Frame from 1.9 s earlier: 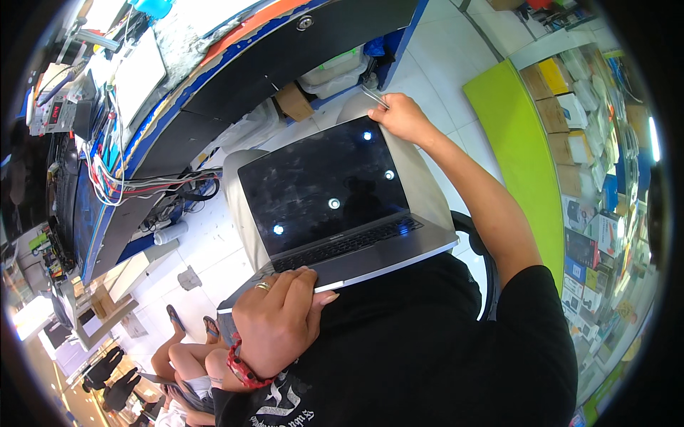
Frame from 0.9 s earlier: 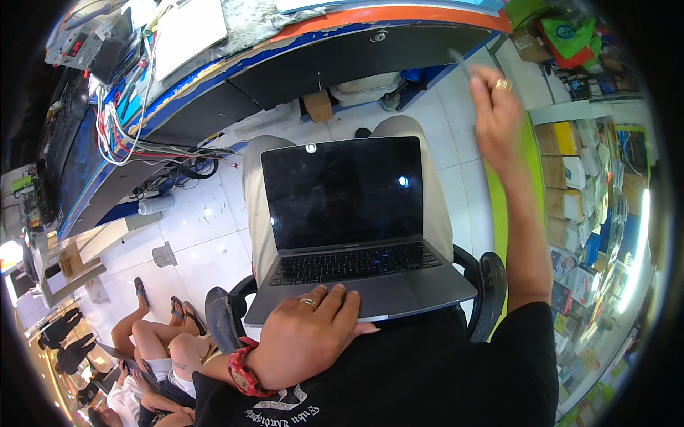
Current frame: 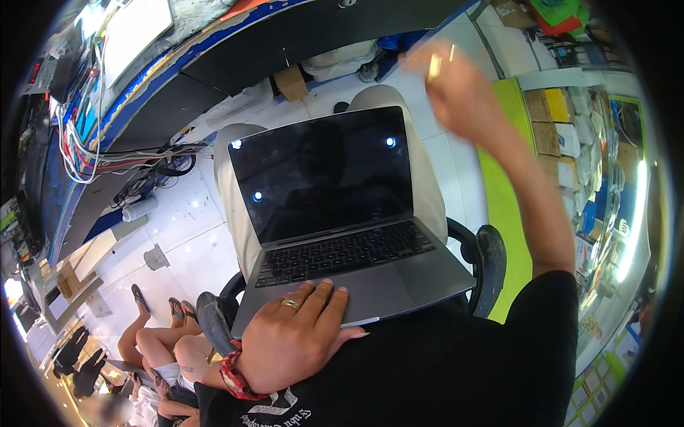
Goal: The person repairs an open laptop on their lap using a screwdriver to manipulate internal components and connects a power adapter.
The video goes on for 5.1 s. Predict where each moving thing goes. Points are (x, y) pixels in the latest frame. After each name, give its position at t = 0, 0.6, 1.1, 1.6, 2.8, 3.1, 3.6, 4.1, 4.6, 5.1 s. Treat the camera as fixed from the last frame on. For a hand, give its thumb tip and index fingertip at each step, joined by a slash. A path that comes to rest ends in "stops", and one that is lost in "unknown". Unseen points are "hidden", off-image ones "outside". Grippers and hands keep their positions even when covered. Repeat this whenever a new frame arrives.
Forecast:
gray laptop with exposed underside: (337, 220) (338, 213) (330, 187) (306, 167) (290, 160) (288, 162) (285, 160) (288, 157) (306, 171) (315, 204)
left hand: (360, 332)/(339, 293) (360, 309)/(341, 276) (373, 273)/(334, 266) (379, 240)/(342, 237) (377, 211)/(339, 204) (378, 209)/(340, 199) (374, 210)/(338, 205) (383, 208)/(343, 201) (344, 247)/(322, 245) (329, 285)/(298, 279)
right hand: (438, 85)/(423, 78) (417, 224)/(409, 219) (420, 212)/(423, 207) (416, 182)/(416, 167) (402, 174)/(403, 153) (402, 174)/(403, 152) (408, 174)/(410, 149) (414, 169)/(417, 141) (409, 195)/(402, 183) (405, 215)/(401, 212)

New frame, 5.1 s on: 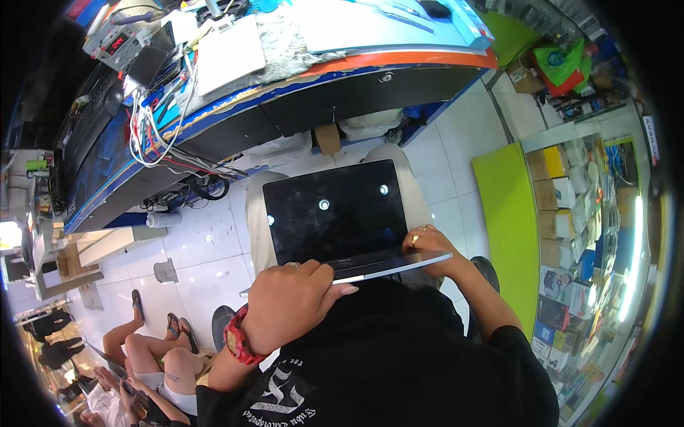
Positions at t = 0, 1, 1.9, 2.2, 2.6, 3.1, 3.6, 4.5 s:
gray laptop with exposed underside: (340, 233) (340, 221) stops
left hand: (347, 289)/(321, 284) (240, 213)/(256, 222) (258, 217)/(276, 213) (264, 216)/(276, 217) (266, 215)/(278, 215) (262, 213)/(274, 216) (259, 209)/(274, 220) (275, 210)/(278, 212)
right hand: (411, 256)/(409, 253) (403, 250)/(399, 237) (408, 251)/(398, 234) (409, 252)/(401, 233) (409, 253)/(401, 235) (409, 252)/(400, 236) (408, 250)/(399, 235) (414, 248)/(404, 222)

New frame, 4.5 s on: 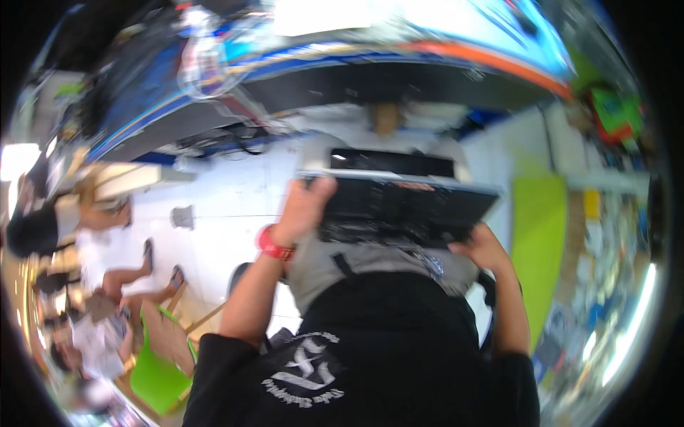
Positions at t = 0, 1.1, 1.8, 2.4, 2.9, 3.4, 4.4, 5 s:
left hand: (337, 176)/(336, 179) (342, 175)/(346, 177) (314, 171)/(323, 176) (316, 169)/(324, 177) (316, 169)/(327, 175) (321, 171)/(333, 174) (343, 218)/(344, 199) (344, 224)/(345, 201)
right hand: (453, 253)/(451, 224) (449, 252)/(447, 227) (444, 250)/(443, 234) stops

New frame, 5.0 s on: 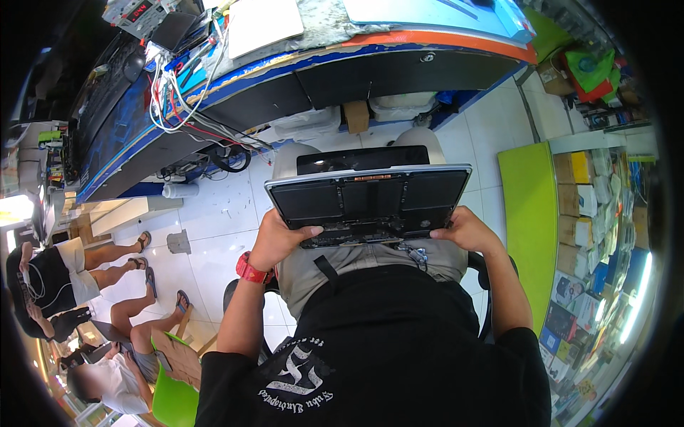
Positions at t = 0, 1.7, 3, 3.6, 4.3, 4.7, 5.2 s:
gray laptop with exposed underside: (368, 199) (346, 255) (337, 302) (359, 286) (350, 286) (340, 296) (341, 283)
white power adapter with cable: hidden (72, 355) (90, 205) (420, 151) (377, 156) (347, 139) (359, 151)
left hand: (319, 230)/(316, 207) (330, 273)/(333, 257) (324, 337)/(324, 329) (305, 342)/(313, 331) (332, 339)/(339, 326) (322, 351)/(336, 334) (319, 305)/(313, 288)
right hand: (431, 237)/(426, 223) (329, 160)/(316, 147) (60, 251)/(68, 258) (406, 125)/(400, 114) (374, 143)/(378, 137) (364, 123)/(365, 119) (376, 133)/(376, 128)

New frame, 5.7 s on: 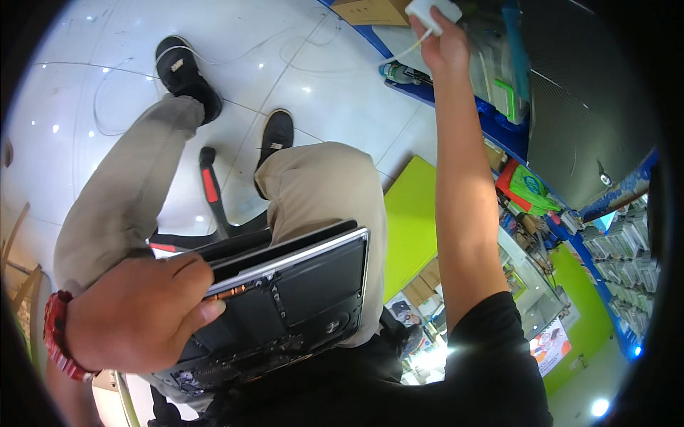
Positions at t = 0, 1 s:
gray laptop with exposed underside: (273, 307) (307, 295)
left hand: (213, 312)/(195, 299) (264, 308)/(246, 303)
right hand: (437, 7)/(436, 2) outside

